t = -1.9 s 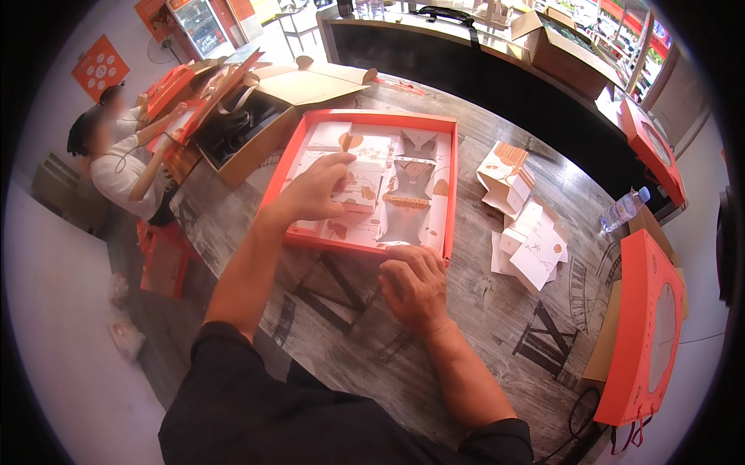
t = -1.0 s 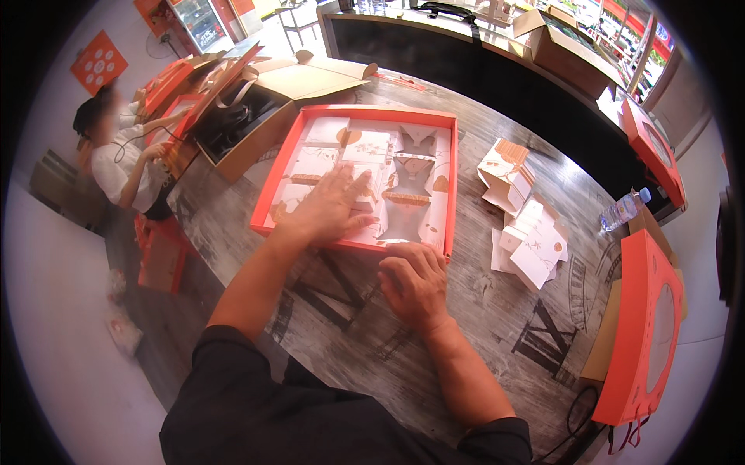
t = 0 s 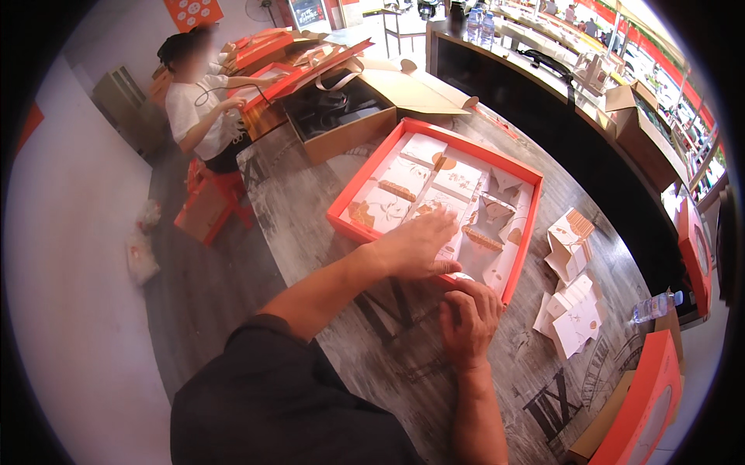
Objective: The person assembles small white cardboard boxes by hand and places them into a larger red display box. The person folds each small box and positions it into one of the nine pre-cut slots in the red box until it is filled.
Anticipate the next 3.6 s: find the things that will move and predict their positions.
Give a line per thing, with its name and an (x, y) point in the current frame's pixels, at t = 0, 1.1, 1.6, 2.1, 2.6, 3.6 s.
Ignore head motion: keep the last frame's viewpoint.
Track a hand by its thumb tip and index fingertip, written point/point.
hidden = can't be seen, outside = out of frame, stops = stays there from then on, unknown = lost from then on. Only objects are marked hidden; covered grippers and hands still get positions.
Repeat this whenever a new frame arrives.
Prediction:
small white cardboard box with orange print: (559, 312) (559, 312) (559, 312) (559, 312) (558, 310) (578, 300)
left hand: (456, 268)/(458, 222) (470, 275)/(497, 239) (567, 361)/(583, 302) (561, 291)/(565, 264) (543, 310)/(547, 282) (563, 255)/(580, 234)
right hand: (449, 303)/(453, 297) (401, 330)/(408, 315) (426, 312)/(429, 287) (404, 317)/(415, 291) (411, 314)/(418, 292) (427, 320)/(431, 301)

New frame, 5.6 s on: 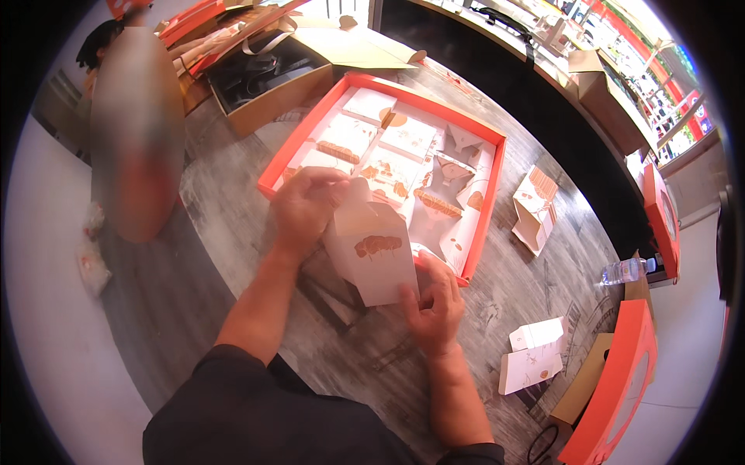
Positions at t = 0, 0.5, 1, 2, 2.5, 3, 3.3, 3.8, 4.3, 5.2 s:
small white cardboard box with orange print: (375, 250) (406, 227) (390, 254) (405, 263) (409, 266) (402, 276) (401, 282) (404, 280) (403, 288) (403, 289)
left hand: (343, 183)/(339, 176) (371, 171)/(359, 137) (371, 204)/(354, 167) (393, 252)/(388, 189) (392, 247)/(402, 223) (390, 251)/(386, 245) (398, 253)/(398, 249) (400, 248)/(408, 228) (401, 250)/(397, 247) (414, 249)/(416, 231)
right hand: (406, 287)/(436, 255) (421, 268)/(440, 250) (418, 275)/(430, 261) (437, 287)/(458, 239) (440, 284)/(463, 237) (434, 296)/(456, 237) (431, 290)/(437, 255) (437, 279)/(456, 247) (437, 279)/(443, 265) (449, 278)/(449, 264)

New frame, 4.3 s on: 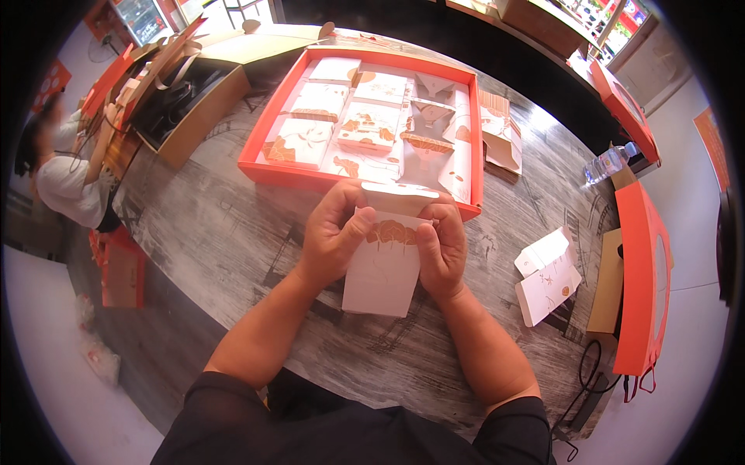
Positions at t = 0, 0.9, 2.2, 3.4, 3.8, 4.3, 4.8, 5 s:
small white cardboard box with orange print: (385, 250) (386, 253) (378, 252) (402, 253) (388, 198) (378, 200) (377, 216) (376, 225)
left hand: (368, 212)/(363, 211) (382, 207)/(377, 188) (369, 206)/(377, 190) (360, 240)/(377, 189) (358, 240)/(359, 186) (363, 229)/(355, 171) (360, 229)/(355, 214) (359, 217)/(357, 212)
right hand: (417, 228)/(418, 212) (430, 223)/(425, 209) (414, 228)/(418, 216) (435, 216)/(423, 184) (410, 236)/(430, 183) (402, 236)/(423, 186) (401, 240)/(413, 194) (406, 235)/(410, 212)

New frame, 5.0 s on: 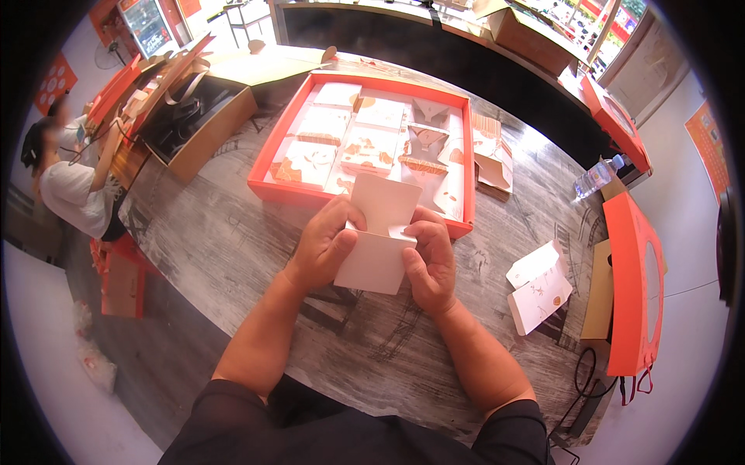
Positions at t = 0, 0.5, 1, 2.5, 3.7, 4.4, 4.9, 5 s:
small white cardboard box with orange print: (376, 242) (377, 244) (378, 240) (359, 250) (401, 136) (424, 120) (419, 124) (419, 124)
left hand: (361, 233)/(359, 230) (355, 218)/(355, 194) (357, 228)/(361, 211) (339, 257)/(332, 227) (375, 153)/(360, 122) (398, 133)/(406, 108) (398, 145)/(411, 113) (402, 145)/(411, 113)
right hand: (404, 252)/(407, 230) (402, 246)/(413, 223) (402, 242)/(411, 223) (377, 267)/(366, 250) (380, 252)/(385, 231) (376, 251)/(378, 240) stops

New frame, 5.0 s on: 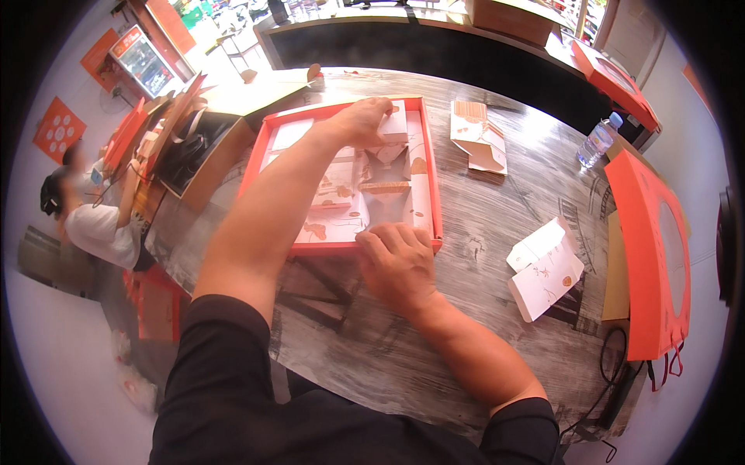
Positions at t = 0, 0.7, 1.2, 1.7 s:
left hand: (387, 145)/(391, 114) (388, 141)/(394, 111) (401, 153)/(396, 121) (528, 232)/(542, 189)
right hand: (365, 252)/(362, 242) (364, 253)/(361, 241) (360, 254)/(357, 242) (358, 266)/(357, 242)

